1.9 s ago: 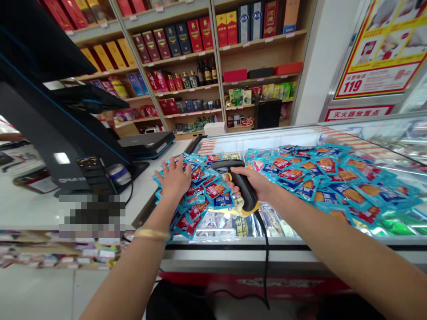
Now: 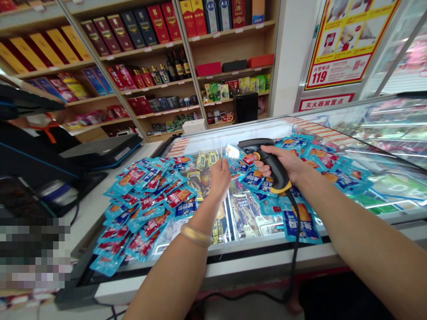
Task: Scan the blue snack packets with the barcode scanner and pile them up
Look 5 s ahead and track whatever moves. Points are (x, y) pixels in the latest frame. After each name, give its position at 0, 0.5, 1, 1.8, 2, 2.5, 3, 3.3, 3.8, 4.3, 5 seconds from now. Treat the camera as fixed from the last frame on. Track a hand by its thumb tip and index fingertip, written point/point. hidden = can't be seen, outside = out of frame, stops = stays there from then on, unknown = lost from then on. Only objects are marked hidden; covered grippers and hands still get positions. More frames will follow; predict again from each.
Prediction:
black and yellow barcode scanner: (271, 160) (252, 158) (203, 177) (294, 159) (292, 158) (289, 163) (288, 165) (287, 165) (250, 167) (219, 176) (290, 156)
blue snack packet: (233, 154) (179, 153) (137, 176) hidden hidden hidden hidden hidden hidden hidden hidden
blue snack packet: hidden hidden hidden (252, 176) (253, 175) (242, 162) (241, 161) (240, 160) (160, 151) (145, 178) hidden
left hand: (228, 156)/(228, 167) (183, 155)/(186, 144) (150, 179)/(147, 169) (260, 180)/(247, 165) (258, 184)/(249, 169) (235, 170)/(239, 173) (236, 166)/(240, 172) (236, 165)/(240, 170) (159, 166)/(161, 149) (164, 179)/(158, 167) (233, 175)/(225, 153)
right hand: (257, 149)/(256, 155) (241, 147)/(239, 153) (192, 168)/(189, 177) (283, 147)/(280, 151) (281, 148)/(277, 152) (277, 152)/(274, 156) (274, 155)/(274, 163) (274, 154)/(273, 161) (237, 154)/(235, 162) (206, 164)/(205, 172) (280, 144)/(276, 149)

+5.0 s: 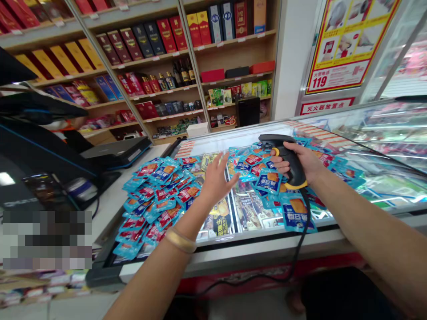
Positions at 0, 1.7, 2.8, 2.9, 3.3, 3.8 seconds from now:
black and yellow barcode scanner: (289, 156) (289, 165) (196, 185) (197, 183) (228, 186) (349, 222)
blue snack packet: hidden (240, 161) (154, 189) (154, 189) hidden hidden
left hand: (238, 173)/(230, 154) (242, 167)/(234, 177) (177, 193)/(164, 176) (177, 192)/(164, 175) (191, 191)/(180, 172) (307, 223)/(286, 190)
right hand: (279, 145)/(276, 150) (277, 155)/(276, 160) (184, 176)/(183, 184) (187, 174)/(185, 182) (217, 173)/(214, 181) (334, 205)/(328, 208)

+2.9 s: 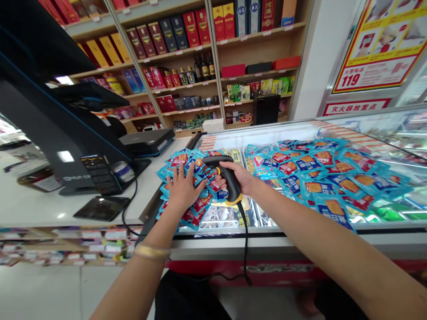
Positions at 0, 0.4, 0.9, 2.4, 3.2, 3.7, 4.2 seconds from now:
black and yellow barcode scanner: (228, 173) (263, 178) (396, 224) (338, 201) (313, 204) (270, 207) (335, 203)
blue snack packet with navy label: (333, 212) (333, 212) (333, 206) (266, 181) (254, 178) (188, 185) hidden
left hand: (204, 181)/(192, 164) (220, 181)/(210, 162) (342, 223)/(319, 188) (265, 181)/(266, 186) (240, 175)/(244, 184) (207, 182)/(193, 172) (263, 183)/(256, 165)
right hand: (218, 165)/(217, 171) (252, 165)/(250, 172) (380, 206)/(371, 209) (323, 186)/(319, 191) (298, 189)/(297, 194) (255, 194)/(255, 198) (318, 190)/(316, 193)

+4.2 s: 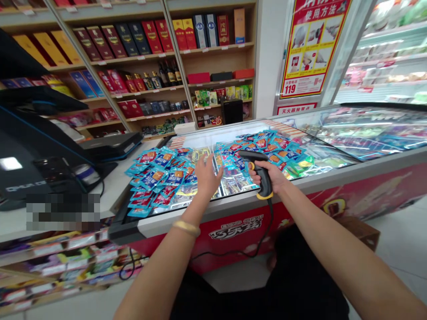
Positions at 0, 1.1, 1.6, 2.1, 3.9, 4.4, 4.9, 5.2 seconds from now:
black and yellow barcode scanner: (262, 171) (281, 168) (275, 174) (274, 173) (275, 169) (273, 169) (274, 168) (256, 173)
blue snack packet: hidden (234, 158) (237, 158) hidden (228, 157) (234, 158) (220, 157) (210, 157)
left hand: (220, 168)/(214, 155) (229, 151)/(241, 158) (229, 151)/(241, 157) unknown
right hand: (252, 164)/(252, 167) (272, 161)/(271, 165) (262, 168)/(265, 171) (261, 165)/(262, 170) (265, 162)/(265, 166) (263, 162)/(263, 167) (264, 162)/(264, 167) (246, 165)/(246, 170)

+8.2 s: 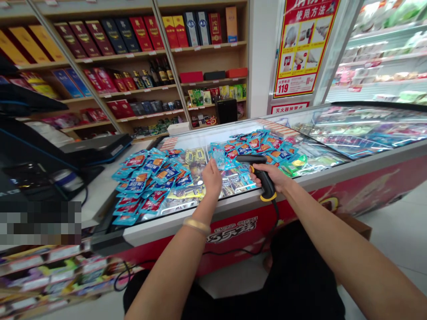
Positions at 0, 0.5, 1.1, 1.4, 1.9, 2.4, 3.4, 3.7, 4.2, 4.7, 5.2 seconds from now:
black and yellow barcode scanner: (262, 173) (236, 179) (261, 172) (283, 163) (279, 164) (277, 164) (275, 164) (245, 169) (220, 172) (256, 150) (264, 142)
blue snack packet: (182, 168) (146, 176) hidden hidden hidden hidden hidden hidden hidden hidden hidden
blue snack packet: hidden hidden hidden (244, 151) (242, 156) (239, 150) (202, 154) (189, 156) (147, 169) hidden hidden
right hand: (249, 166)/(250, 171) (224, 171)/(226, 176) (251, 163)/(251, 168) (274, 155)/(273, 158) (270, 156)/(268, 159) (268, 156)/(267, 159) (267, 155)/(266, 159) (237, 160)/(238, 165) (211, 164)/(213, 169) (246, 144)/(246, 148) (256, 136)/(255, 139)

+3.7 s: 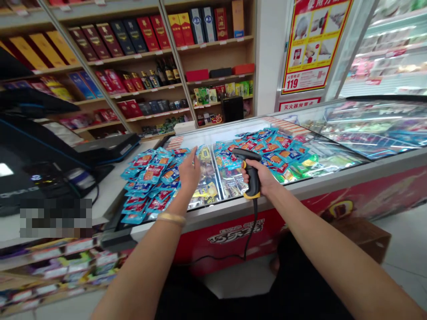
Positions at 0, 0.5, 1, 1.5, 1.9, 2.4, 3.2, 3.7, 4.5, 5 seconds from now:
black and yellow barcode scanner: (252, 170) (225, 172) (263, 150) (272, 142) (271, 143) (267, 148) (230, 154) (214, 159) (249, 142) (248, 142)
blue snack packet: (195, 156) (154, 169) hidden hidden hidden hidden hidden hidden hidden hidden
blue snack packet: hidden hidden hidden (249, 157) (237, 144) (237, 146) (188, 146) (154, 164) hidden hidden
blue snack packet: hidden hidden hidden hidden hidden hidden hidden hidden (227, 155) (222, 147)
left hand: (195, 157)/(198, 149) (171, 172)/(164, 162) (234, 161)/(230, 150) (246, 161)/(247, 159) (234, 145)/(232, 154) (238, 148)/(239, 146) (191, 144)/(193, 134) (167, 161)/(163, 155) (227, 159)/(226, 154) (220, 149)/(218, 152)
right hand: (243, 160)/(244, 165) (216, 164)/(218, 169) (253, 144)/(253, 148) (264, 135)/(263, 138) (264, 137)/(262, 141) (259, 142)/(258, 148) (221, 147)/(221, 152) (205, 152)/(206, 156) (241, 135)/(240, 138) (240, 136)/(240, 139)

